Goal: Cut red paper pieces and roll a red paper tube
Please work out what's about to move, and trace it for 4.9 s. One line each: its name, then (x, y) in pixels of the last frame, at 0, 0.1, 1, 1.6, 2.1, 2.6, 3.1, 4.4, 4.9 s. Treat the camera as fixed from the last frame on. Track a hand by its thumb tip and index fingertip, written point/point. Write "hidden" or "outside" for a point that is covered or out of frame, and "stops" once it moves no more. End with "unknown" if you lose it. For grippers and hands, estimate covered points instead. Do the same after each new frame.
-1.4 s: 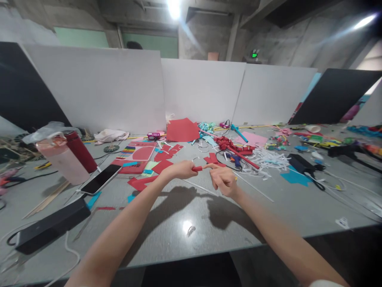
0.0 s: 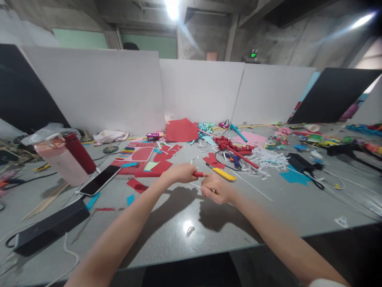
red paper tube: (167, 174) (166, 173) (171, 165) (170, 168) (170, 168) (171, 165) (171, 164) (172, 169) (174, 172)
left hand: (196, 178)/(191, 182) (195, 181)/(189, 183) (194, 170)/(191, 171) (194, 166)/(192, 169) (197, 169)/(194, 173) (196, 167)/(194, 168) (193, 166)/(192, 166) (198, 166)/(197, 169) (200, 174)/(196, 178)
right hand: (202, 191)/(209, 201) (200, 199)/(208, 204) (210, 167)/(206, 183) (218, 160)/(214, 170) (207, 184)/(210, 191) (205, 180)/(208, 192) (213, 162)/(213, 176) (214, 178)/(211, 186) (203, 192)/(209, 197)

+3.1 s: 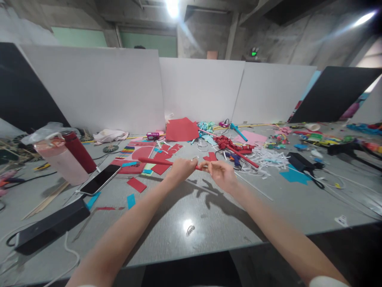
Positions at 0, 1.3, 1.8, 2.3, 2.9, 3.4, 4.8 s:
red paper tube: (171, 163) (172, 168) (174, 171) (173, 164) (171, 171) (173, 165) (175, 152)
left hand: (193, 166)/(192, 165) (198, 165)/(197, 169) (201, 173)/(196, 178) (198, 168)/(196, 168) (197, 174)/(194, 178) (196, 170)/(195, 172) (157, 124)/(158, 140)
right hand: (213, 161)/(213, 175) (214, 177)/(212, 186) (203, 191)/(209, 196) (206, 183)/(207, 193) (202, 192)/(206, 198) (201, 184)/(204, 193) (197, 168)/(195, 173)

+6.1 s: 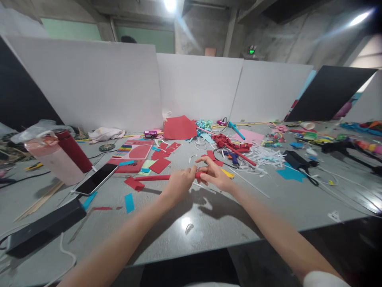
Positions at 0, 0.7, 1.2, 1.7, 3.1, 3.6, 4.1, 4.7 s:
red paper tube: (168, 177) (172, 175) (167, 176) (158, 178) (162, 181) (158, 181) (156, 178) (159, 185)
left hand: (187, 177)/(194, 173) (188, 171)/(192, 168) (191, 170)/(186, 176) (184, 172)/(184, 173) (190, 172)/(187, 175) (184, 173)/(185, 172) (184, 172)/(184, 170) (188, 178)/(188, 182)
right hand: (200, 177)/(198, 165) (200, 181)/(202, 176) (198, 181)/(194, 179) (194, 174)/(188, 177) (197, 173)/(199, 182) (202, 169)/(201, 165) (198, 176)/(194, 168) (202, 176)/(200, 167)

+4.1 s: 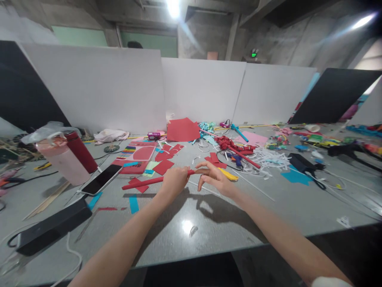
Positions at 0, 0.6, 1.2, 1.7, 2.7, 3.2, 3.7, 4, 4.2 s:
red paper tube: (160, 179) (164, 186) (164, 182) (165, 182) (170, 179) (179, 175) (196, 172) (198, 173) (199, 174)
left hand: (188, 174)/(188, 171) (192, 179)/(192, 183) (193, 181)/(193, 186) (193, 183)/(192, 188) (190, 180)/(197, 164) (194, 174)/(191, 171) (200, 174)/(193, 183) (201, 176)/(197, 184) (202, 177)/(199, 184)
right hand: (202, 177)/(198, 170) (207, 178)/(205, 169) (202, 184)/(198, 173) (204, 190)/(194, 183) (196, 183)/(194, 176) (208, 165)/(207, 163) (206, 163)/(208, 171) (209, 160)/(209, 173) (211, 161)/(209, 173)

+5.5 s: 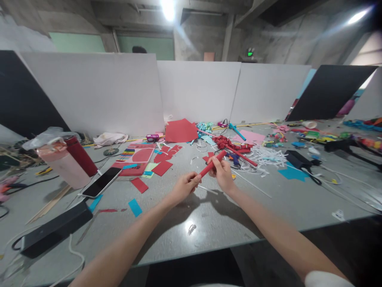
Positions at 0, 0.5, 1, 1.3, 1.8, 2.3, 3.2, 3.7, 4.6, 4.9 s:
red paper tube: (202, 174) (203, 175) (198, 182) (194, 184) (190, 180) (185, 174) (178, 176) (184, 182) (186, 193) (181, 177)
left hand: (201, 175)/(199, 184) (200, 179)/(200, 181) (204, 185)/(203, 184) (202, 186)/(198, 185) (200, 182)/(197, 184) (194, 176)/(193, 175) (194, 175)/(188, 177) (200, 181)/(190, 188) (225, 184)/(201, 183) (210, 173)/(198, 176)
right hand: (213, 157)/(209, 165) (219, 172)/(211, 174) (209, 183)/(202, 180) (207, 185)/(198, 181) (206, 179)/(204, 173) (209, 174)/(214, 170) (210, 158)/(204, 168) (213, 162)/(214, 176) (221, 169)/(213, 180) (215, 161)/(210, 174)

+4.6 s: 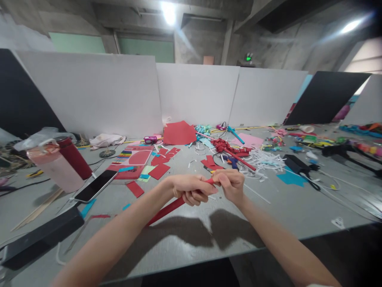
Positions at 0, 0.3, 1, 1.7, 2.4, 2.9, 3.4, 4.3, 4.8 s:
red paper tube: (182, 200) (178, 183) (175, 191) (167, 186) (168, 162) (179, 167) (176, 159) stops
left hand: (223, 192)/(198, 189) (207, 179)/(196, 181) (203, 185)/(195, 188) (200, 177)/(195, 185) (164, 135)/(156, 143) (173, 151)/(167, 156) (170, 148)/(167, 156) (170, 146)/(167, 154) (173, 149)/(166, 155)
right hand: (219, 175)/(211, 186) (213, 166)/(208, 180) (207, 169)/(207, 186) (198, 175)/(200, 174) (197, 180)/(195, 167) (192, 188)/(187, 180) (199, 179)/(209, 172) (200, 187)/(206, 177) (206, 180)/(199, 173)

